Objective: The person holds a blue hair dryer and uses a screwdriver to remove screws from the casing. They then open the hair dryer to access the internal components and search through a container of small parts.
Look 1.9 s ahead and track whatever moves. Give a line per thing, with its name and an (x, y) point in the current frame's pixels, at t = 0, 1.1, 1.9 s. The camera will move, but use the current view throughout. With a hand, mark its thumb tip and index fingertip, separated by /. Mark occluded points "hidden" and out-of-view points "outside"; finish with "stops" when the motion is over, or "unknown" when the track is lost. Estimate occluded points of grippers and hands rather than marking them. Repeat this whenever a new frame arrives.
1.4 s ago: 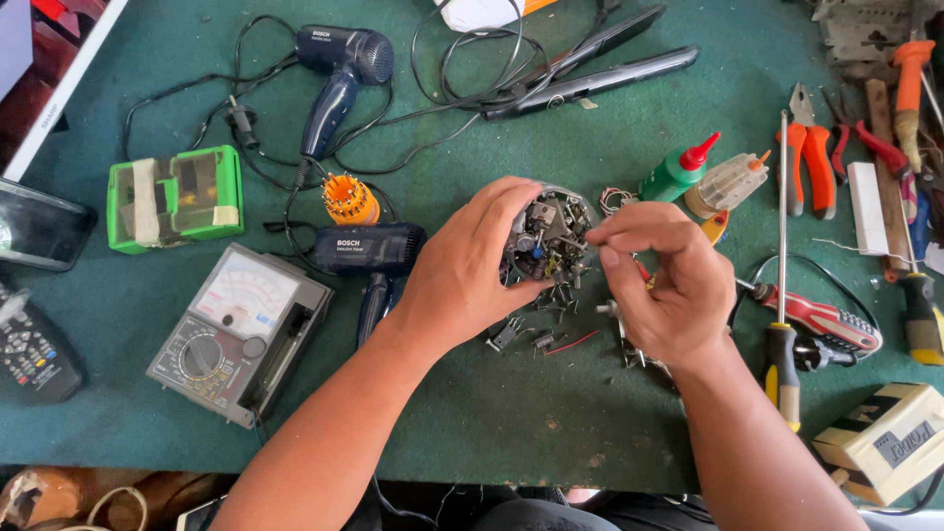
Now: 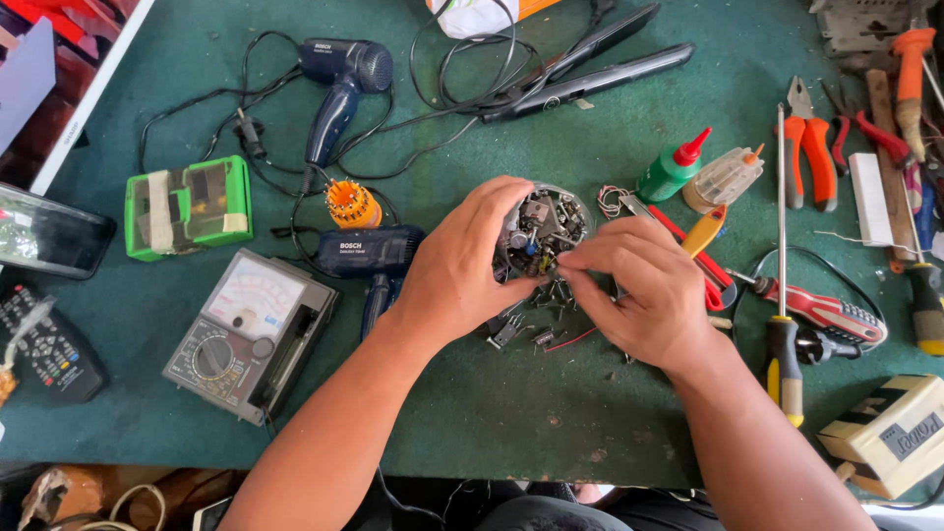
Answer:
right hand: (566, 266)/(565, 263) (610, 247)/(608, 234) (623, 253)/(611, 233)

